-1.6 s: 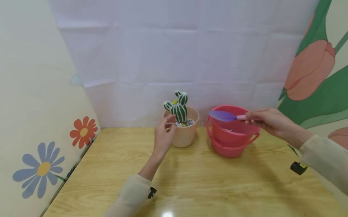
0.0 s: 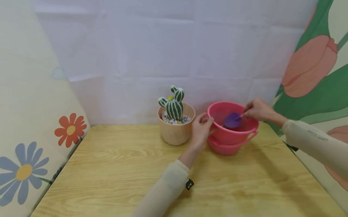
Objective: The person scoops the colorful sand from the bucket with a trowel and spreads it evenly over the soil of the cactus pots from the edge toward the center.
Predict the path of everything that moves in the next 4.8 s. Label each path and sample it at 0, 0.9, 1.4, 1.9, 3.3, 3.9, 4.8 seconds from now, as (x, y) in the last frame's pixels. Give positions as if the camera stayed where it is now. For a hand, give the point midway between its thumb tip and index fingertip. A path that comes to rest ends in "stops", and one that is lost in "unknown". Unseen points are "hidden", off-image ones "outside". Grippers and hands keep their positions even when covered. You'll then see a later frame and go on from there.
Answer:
purple trowel with pink handle: (238, 118) (233, 121) (229, 124) (227, 123) (236, 123) (239, 120) (243, 119)
right hand: (230, 115) (224, 119) (221, 117) (220, 117) (234, 117) (238, 115) (243, 114)

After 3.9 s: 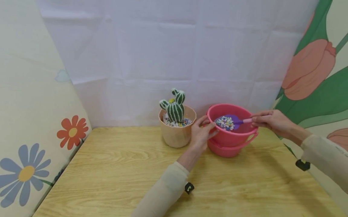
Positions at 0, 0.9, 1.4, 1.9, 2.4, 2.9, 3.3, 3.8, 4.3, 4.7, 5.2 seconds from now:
purple trowel with pink handle: (239, 122) (244, 121) (244, 121) (241, 120) (234, 117) (222, 117) (209, 118) (191, 122) (182, 123) (178, 124) (176, 123)
left hand: (200, 119) (197, 119) (188, 120) (173, 123) (151, 120) (148, 118) (150, 119) (150, 120) stops
right hand: (239, 117) (244, 116) (243, 115) (240, 114) (234, 113) (222, 112) (209, 113) (190, 118) (180, 120) (177, 121) (174, 122)

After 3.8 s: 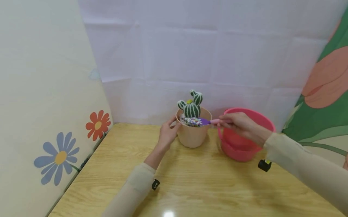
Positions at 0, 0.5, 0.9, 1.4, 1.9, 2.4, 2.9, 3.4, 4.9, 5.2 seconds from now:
purple trowel with pink handle: (208, 122) (199, 123) (195, 123) (193, 122) (189, 119) (198, 121) (217, 122) (238, 124) (255, 120) (254, 121)
left hand: (167, 119) (168, 120) (167, 121) (168, 121) (167, 121) (166, 119) (168, 117) (181, 121) (214, 123) (216, 124)
right hand: (206, 119) (197, 120) (194, 121) (191, 121) (188, 119) (197, 119) (218, 119) (239, 122) (254, 116) (251, 116)

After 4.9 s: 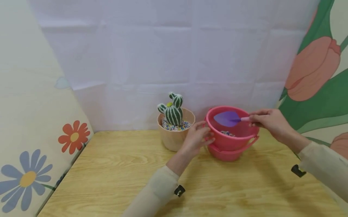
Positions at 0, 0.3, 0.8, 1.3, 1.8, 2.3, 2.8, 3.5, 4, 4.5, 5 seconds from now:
purple trowel with pink handle: (238, 119) (237, 120) (235, 123) (235, 125) (233, 126) (230, 127) (228, 128) (234, 127) (239, 126) (243, 124) (243, 122)
left hand: (197, 125) (199, 125) (202, 127) (201, 127) (202, 127) (202, 128) (202, 127) (201, 127) (202, 127) (201, 127) (201, 130)
right hand: (237, 115) (234, 115) (226, 120) (225, 122) (223, 121) (221, 120) (221, 122) (229, 119) (237, 119) (243, 118) (243, 117)

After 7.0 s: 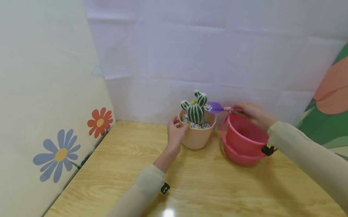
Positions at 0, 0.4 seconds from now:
right hand: (218, 107) (211, 107)

